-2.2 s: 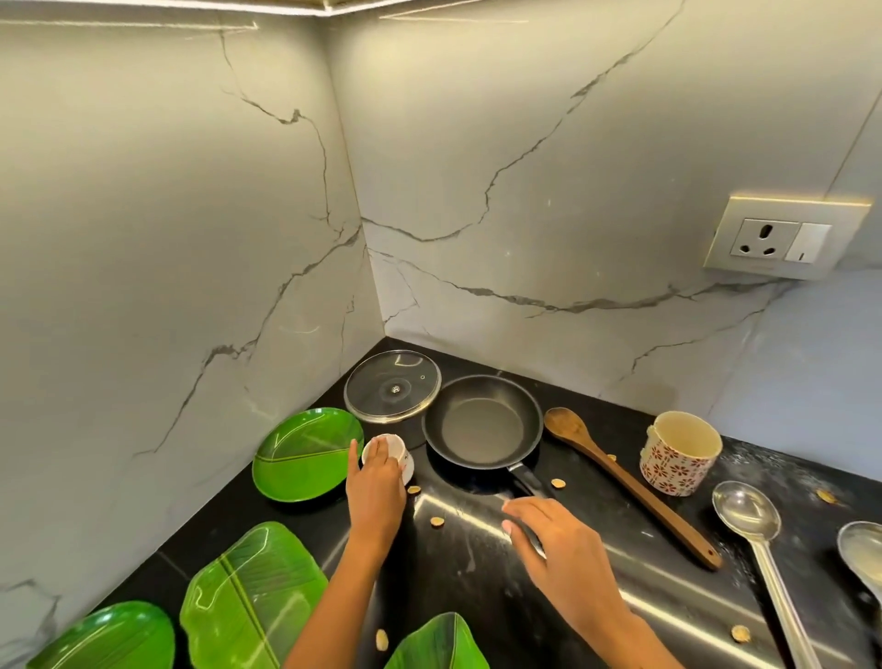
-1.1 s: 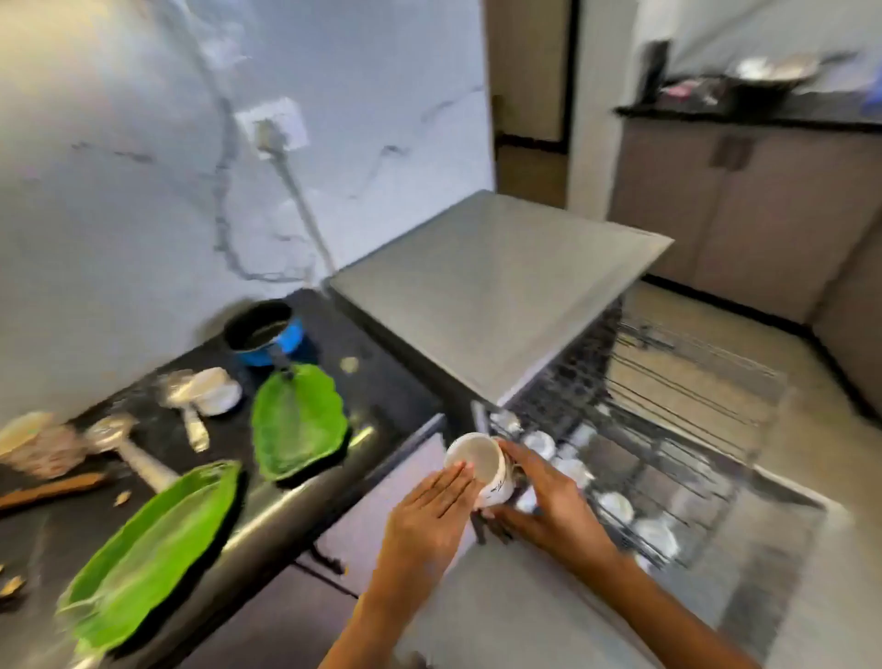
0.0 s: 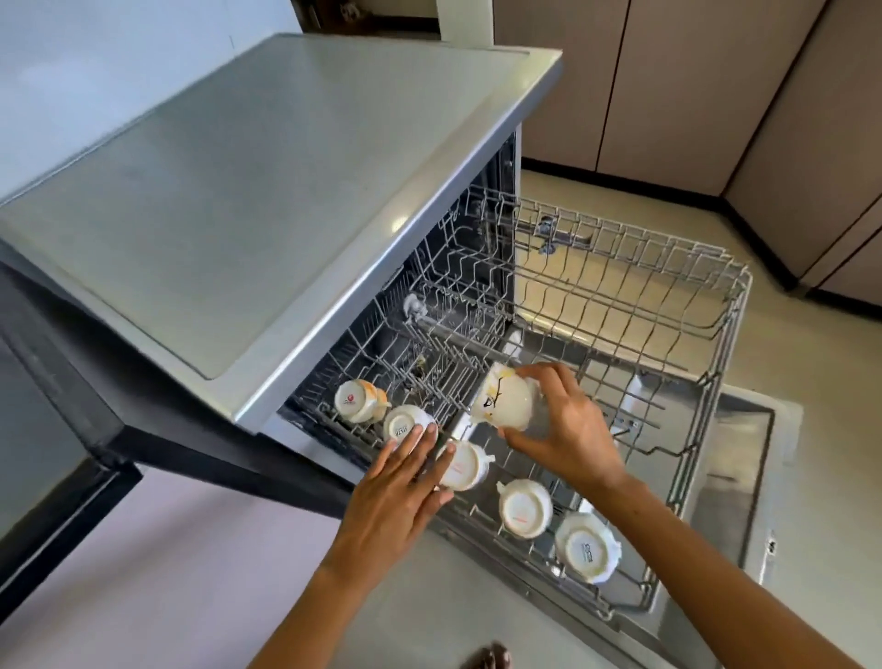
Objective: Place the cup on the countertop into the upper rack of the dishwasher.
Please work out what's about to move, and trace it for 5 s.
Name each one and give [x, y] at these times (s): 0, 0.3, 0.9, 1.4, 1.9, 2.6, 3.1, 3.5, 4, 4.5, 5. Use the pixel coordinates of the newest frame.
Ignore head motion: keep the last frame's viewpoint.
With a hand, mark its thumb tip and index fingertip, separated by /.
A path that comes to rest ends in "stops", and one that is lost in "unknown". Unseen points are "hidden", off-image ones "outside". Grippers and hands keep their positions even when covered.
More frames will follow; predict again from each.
small white cup with dark motif: [504, 397] [466, 382] [415, 347] [400, 360] [406, 360] [403, 358] [397, 356] [402, 341] [402, 346] [410, 355] [418, 355]
left hand: [448, 484]/[451, 444] [432, 480]/[433, 436] [430, 478]/[432, 431] [431, 480]/[434, 432] [421, 462]/[424, 419] [425, 464]/[428, 422] [425, 463]/[428, 421] [421, 461]/[428, 415] [419, 448]/[422, 401] [419, 451]/[425, 405] [419, 453]/[425, 416]
right hand: [501, 435]/[520, 373] [464, 412]/[467, 352] [413, 366]/[413, 312] [398, 368]/[395, 326] [405, 371]/[406, 335] [405, 368]/[399, 330] [402, 369]/[388, 321] [402, 357]/[395, 318] [409, 358]/[389, 325] [436, 366]/[394, 330] [448, 366]/[433, 354]

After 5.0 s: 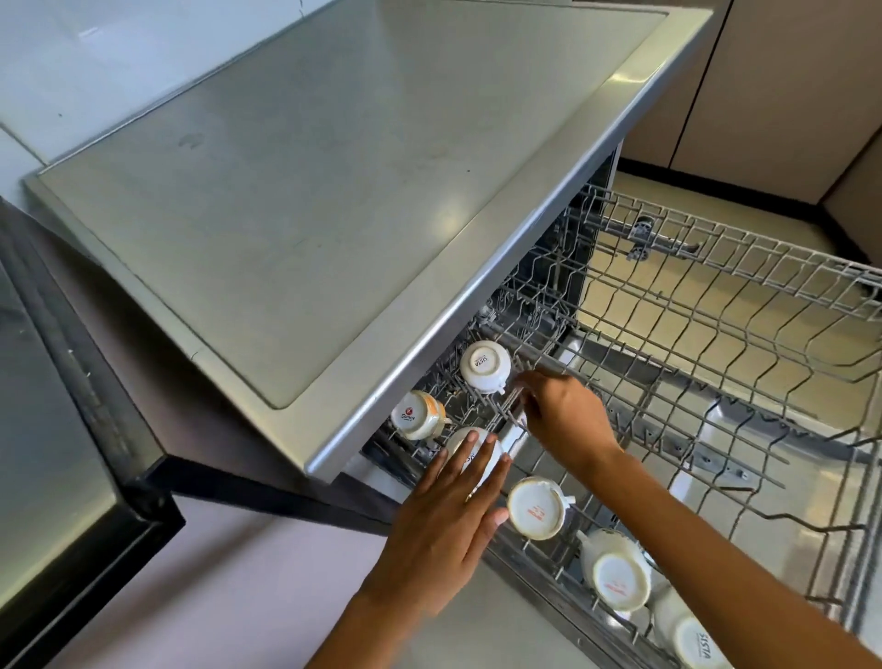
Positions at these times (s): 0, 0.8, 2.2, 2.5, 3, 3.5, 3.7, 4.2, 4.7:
small white cup with black and yellow motif: hidden hidden outside hidden hidden [838, 641] [737, 542] [592, 422] [536, 388]

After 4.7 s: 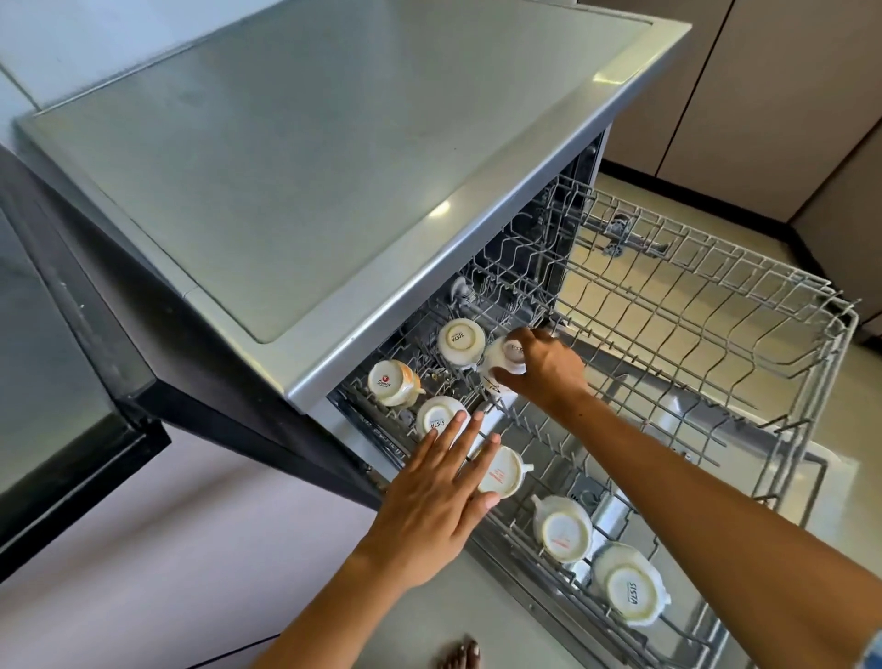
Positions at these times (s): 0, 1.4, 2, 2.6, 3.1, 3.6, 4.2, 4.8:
small white cup with black and yellow motif: [504, 359] [500, 372] [506, 376] [510, 381] stops
right hand: [493, 369]/[511, 333] [506, 405]/[508, 356] [516, 408]/[511, 361] [525, 423]/[512, 386] unknown

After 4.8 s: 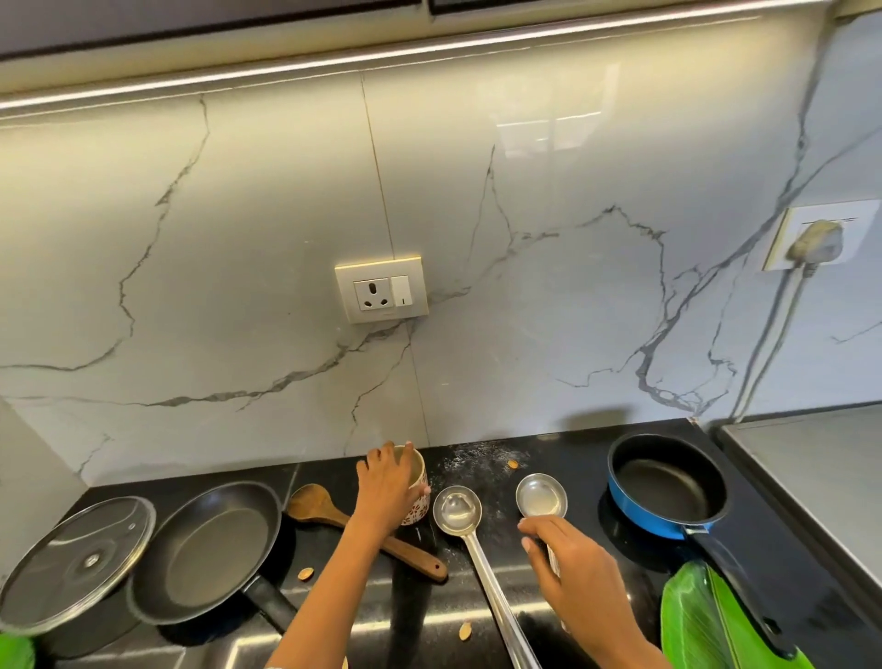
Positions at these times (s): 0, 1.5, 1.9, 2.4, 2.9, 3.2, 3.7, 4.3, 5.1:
red floral mug: [408, 486] hidden outside outside outside outside outside outside outside

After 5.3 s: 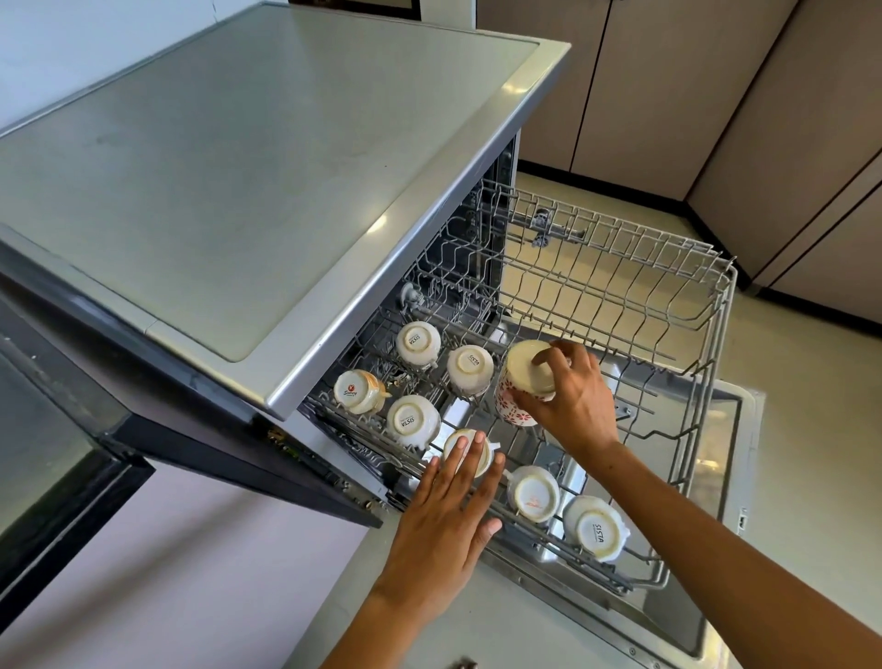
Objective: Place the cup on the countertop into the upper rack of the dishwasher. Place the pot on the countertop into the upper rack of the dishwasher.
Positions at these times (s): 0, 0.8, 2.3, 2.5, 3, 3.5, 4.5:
blue saucepan: hidden hidden outside outside outside outside [612, 255]

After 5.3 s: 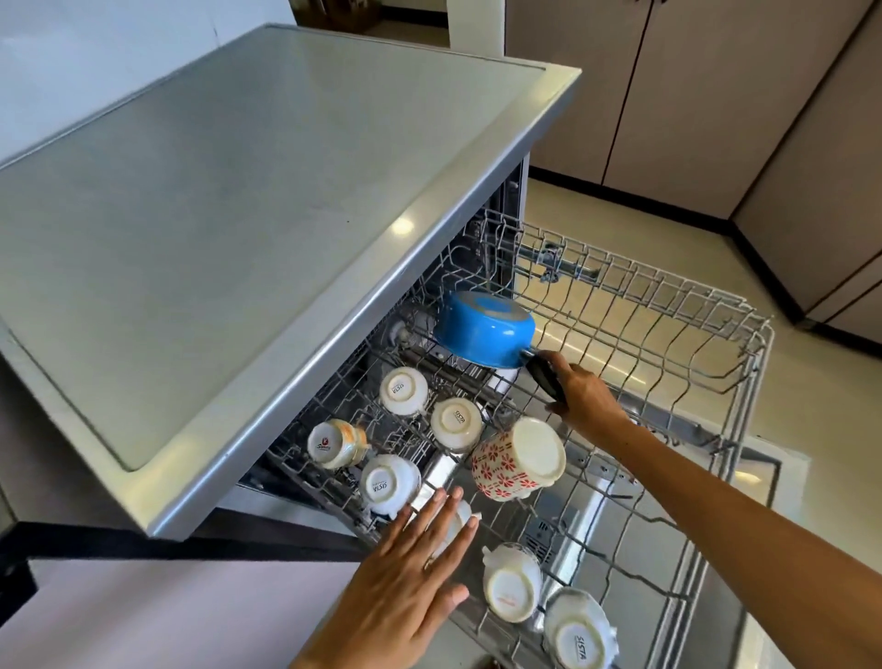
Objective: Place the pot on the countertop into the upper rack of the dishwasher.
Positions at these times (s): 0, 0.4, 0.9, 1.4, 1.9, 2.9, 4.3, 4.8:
left hand: [462, 578]/[469, 517] [464, 573]/[471, 519] [465, 572]/[471, 517] [462, 575]/[469, 516] outside unknown
right hand: [549, 403]/[540, 346] [562, 378]/[555, 335] [539, 383]/[529, 335] [546, 394]/[530, 382] outside unknown

